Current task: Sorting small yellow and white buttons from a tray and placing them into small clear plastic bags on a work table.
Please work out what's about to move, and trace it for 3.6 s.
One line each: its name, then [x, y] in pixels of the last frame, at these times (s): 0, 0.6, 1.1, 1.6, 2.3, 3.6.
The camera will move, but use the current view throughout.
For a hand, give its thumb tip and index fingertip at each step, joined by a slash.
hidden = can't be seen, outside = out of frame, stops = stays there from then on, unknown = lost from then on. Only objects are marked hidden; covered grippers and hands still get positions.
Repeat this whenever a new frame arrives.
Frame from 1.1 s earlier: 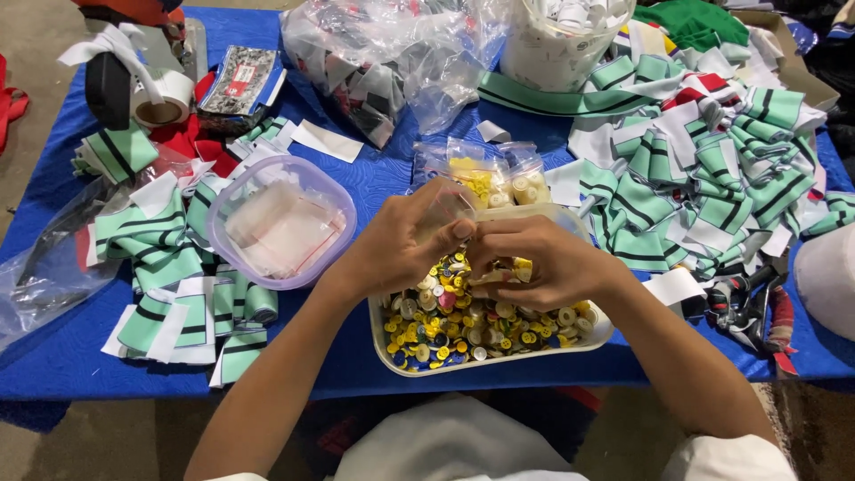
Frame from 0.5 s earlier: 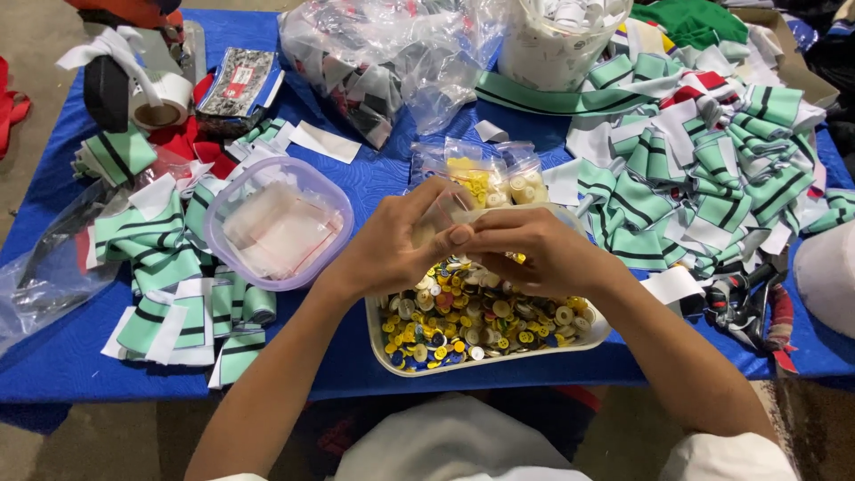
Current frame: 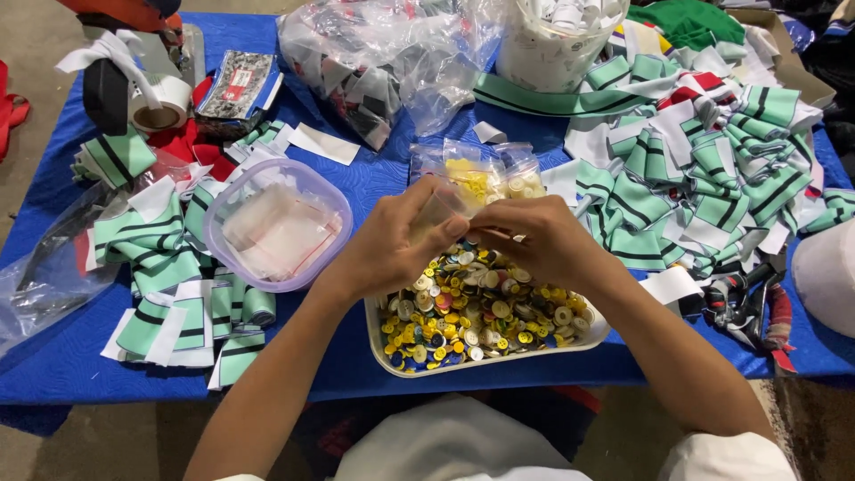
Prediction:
small clear plastic zip bag: [440, 214] [447, 232] [438, 207] [439, 206] [441, 208] [453, 229]
left hand: [463, 227]/[468, 203] [478, 246]/[477, 221] [461, 221]/[456, 202] [462, 214]/[457, 202] [464, 220]/[462, 205] [469, 259]/[465, 207]
right hand: [478, 240]/[457, 232] [487, 220]/[473, 217] [480, 244]/[461, 245] [476, 276]/[447, 275] [478, 262]/[472, 254] [476, 251]/[473, 238]

